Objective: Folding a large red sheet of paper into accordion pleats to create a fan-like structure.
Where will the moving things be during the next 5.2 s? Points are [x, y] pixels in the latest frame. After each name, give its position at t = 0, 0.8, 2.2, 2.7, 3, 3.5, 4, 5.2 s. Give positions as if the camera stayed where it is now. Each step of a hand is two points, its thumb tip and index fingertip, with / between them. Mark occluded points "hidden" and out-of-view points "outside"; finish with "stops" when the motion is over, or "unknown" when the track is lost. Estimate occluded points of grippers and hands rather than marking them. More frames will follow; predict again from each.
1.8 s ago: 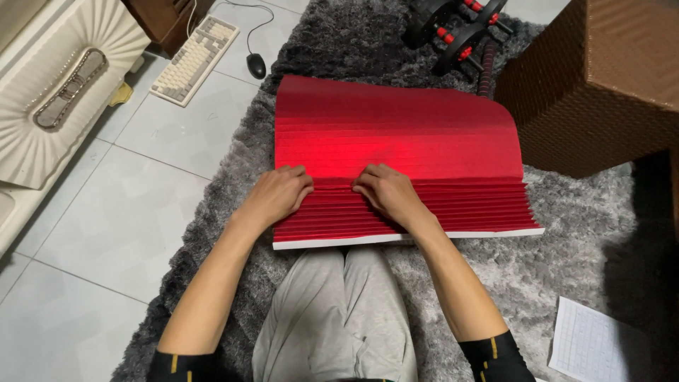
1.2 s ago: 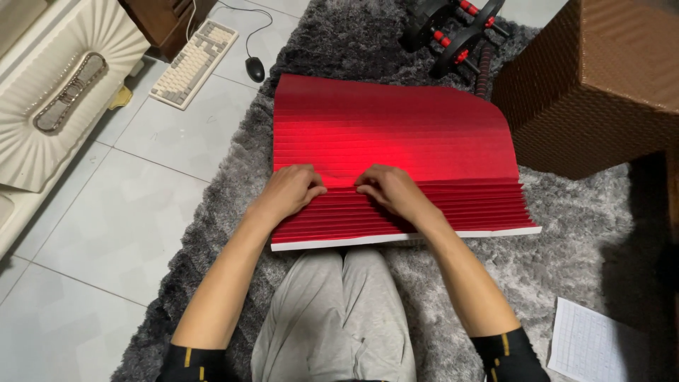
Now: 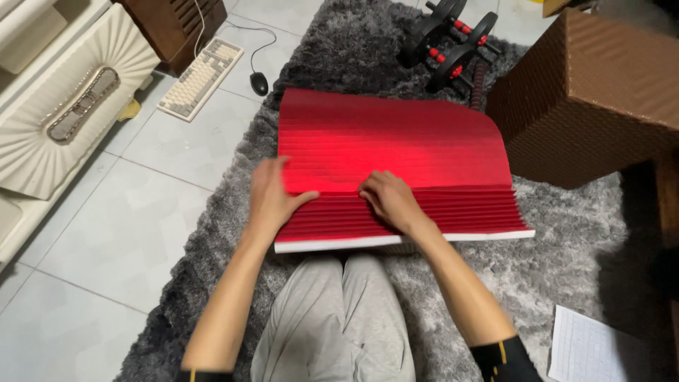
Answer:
large red pleated paper sheet: [393, 168] [377, 176] [356, 172] [374, 170] [377, 162] [362, 163] [369, 153] [337, 141]
left hand: [319, 193]/[289, 157] [301, 242]/[296, 229] [322, 253]/[320, 242] [311, 236]/[314, 231] [304, 230]/[314, 228] [339, 256]/[334, 256] [351, 239]/[336, 235] [339, 222]/[330, 212]
right hand: [364, 194]/[363, 192] [386, 225]/[376, 221] [316, 240]/[320, 231] [313, 231]/[329, 224] [357, 258]/[355, 251] [351, 248]/[354, 236] [360, 247]/[357, 231] [354, 235]/[340, 213]

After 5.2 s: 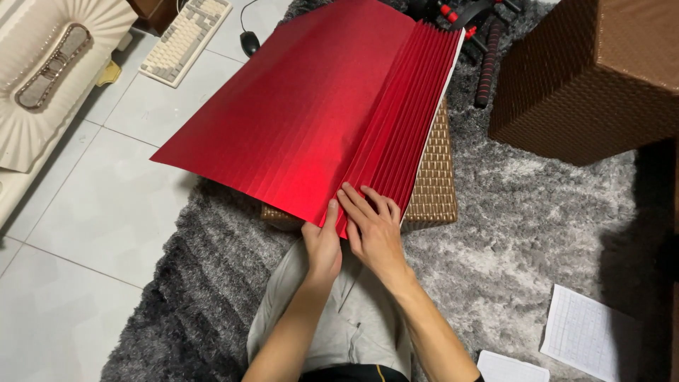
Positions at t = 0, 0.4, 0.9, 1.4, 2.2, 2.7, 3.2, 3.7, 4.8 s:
large red pleated paper sheet: [334, 115] [324, 111] [312, 118] [317, 123] stops
left hand: [334, 201]/[326, 191] [332, 206]/[325, 197] [335, 212]/[326, 205] [340, 211]/[327, 206] [350, 216]/[345, 219] [352, 226]/[354, 232] [360, 244]/[354, 258] [363, 220]/[359, 216] [361, 219]/[359, 218]
right hand: [350, 215]/[336, 193] [339, 239]/[338, 200] [349, 204]/[339, 188] [358, 210]/[343, 194] [366, 200]/[350, 184] [350, 209]/[353, 185] [352, 209]/[357, 181] [367, 196]/[356, 178] [366, 173]/[356, 149]

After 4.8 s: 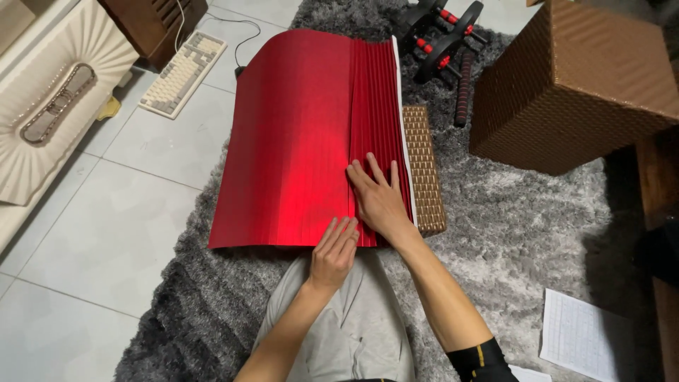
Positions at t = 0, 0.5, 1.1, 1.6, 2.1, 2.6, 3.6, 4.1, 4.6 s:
large red pleated paper sheet: [315, 141] [310, 140] [318, 141] [318, 146] [315, 144] [313, 146] [318, 155] stops
left hand: [357, 233]/[355, 233] [357, 234]/[356, 234] [370, 251]/[359, 235] [359, 205]/[354, 189] [359, 206]/[353, 192] [359, 207]/[353, 192] [362, 204]/[361, 181] stops
right hand: [360, 190]/[350, 167] [358, 191]/[349, 169] [362, 195]/[352, 170] [364, 185]/[353, 171] [366, 162]/[353, 141] [367, 168]/[350, 147] [372, 183]/[356, 158] [365, 169]/[355, 140] [362, 152]/[356, 123]

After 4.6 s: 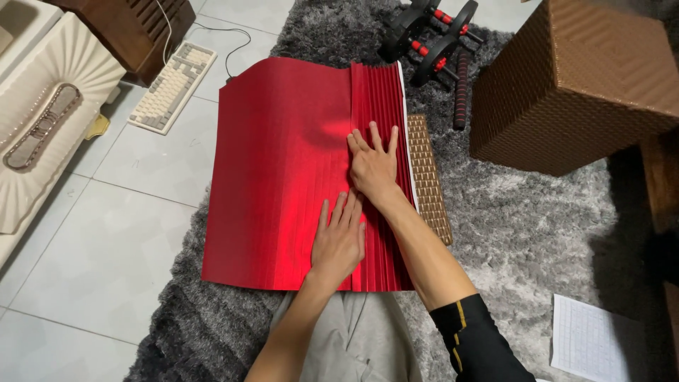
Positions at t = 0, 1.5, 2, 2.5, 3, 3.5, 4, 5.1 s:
large red pleated paper sheet: [310, 170] [316, 228] [322, 230] [322, 233] [323, 227] [321, 209] [321, 204] [318, 177]
left hand: [361, 222]/[360, 196] [371, 241]/[366, 217] [374, 241]/[367, 215] [377, 246]/[368, 216] [376, 237]/[370, 212] [373, 228]/[376, 197] [373, 212]/[370, 191] [376, 244]/[372, 225]
right hand: [359, 167]/[351, 137] [362, 174]/[362, 158] [363, 143]/[362, 131] [363, 138]/[367, 125] [358, 135]/[364, 119] [366, 188]/[370, 176] [366, 137]/[368, 125] [367, 159]/[368, 145]

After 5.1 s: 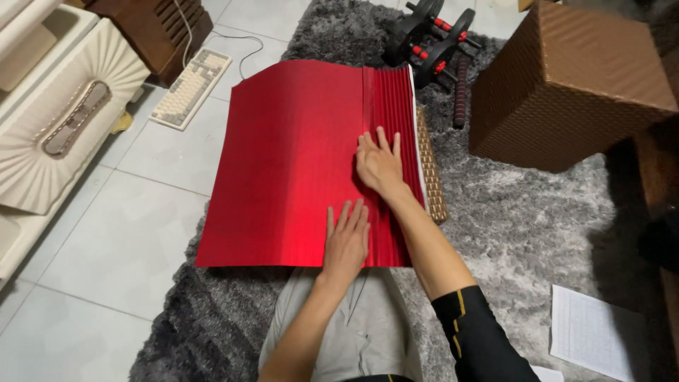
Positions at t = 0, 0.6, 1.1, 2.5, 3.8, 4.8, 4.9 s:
large red pleated paper sheet: [316, 164] [320, 165] [317, 155] [336, 147] [356, 160] [349, 159] [346, 158]
left hand: [368, 224]/[365, 208] [365, 230]/[366, 221] [362, 210]/[362, 196] [325, 236]/[321, 234] [322, 225]/[313, 191] [327, 209]/[315, 198] [322, 213]/[306, 206]
right hand: [362, 150]/[364, 139] [362, 184]/[366, 170] [365, 179]/[364, 169] [362, 210]/[359, 193] [368, 214]/[368, 174] [343, 207]/[354, 196] [339, 214]/[349, 201]

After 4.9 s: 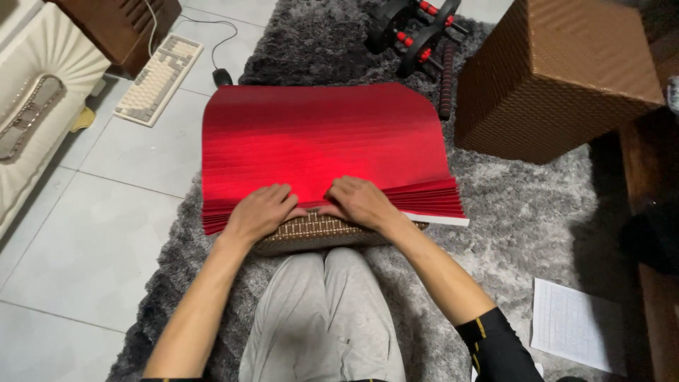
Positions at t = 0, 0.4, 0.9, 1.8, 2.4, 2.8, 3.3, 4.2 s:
large red pleated paper sheet: [327, 152] [313, 152] [308, 158] [304, 150] [307, 141] [309, 135] [308, 137] [299, 135]
left hand: [303, 211]/[286, 203] [286, 223]/[265, 217] [272, 225]/[273, 223] [279, 221]/[261, 220] [279, 216]/[257, 212] [284, 212]/[269, 197] [326, 212]/[326, 202] [317, 199]/[316, 193]
right hand: [321, 211]/[332, 197] [349, 218]/[351, 211] [356, 212]/[359, 218] [374, 209]/[378, 199] [376, 205]/[376, 201] [373, 203]/[375, 202] [372, 200]/[375, 197] [349, 194]/[348, 183]

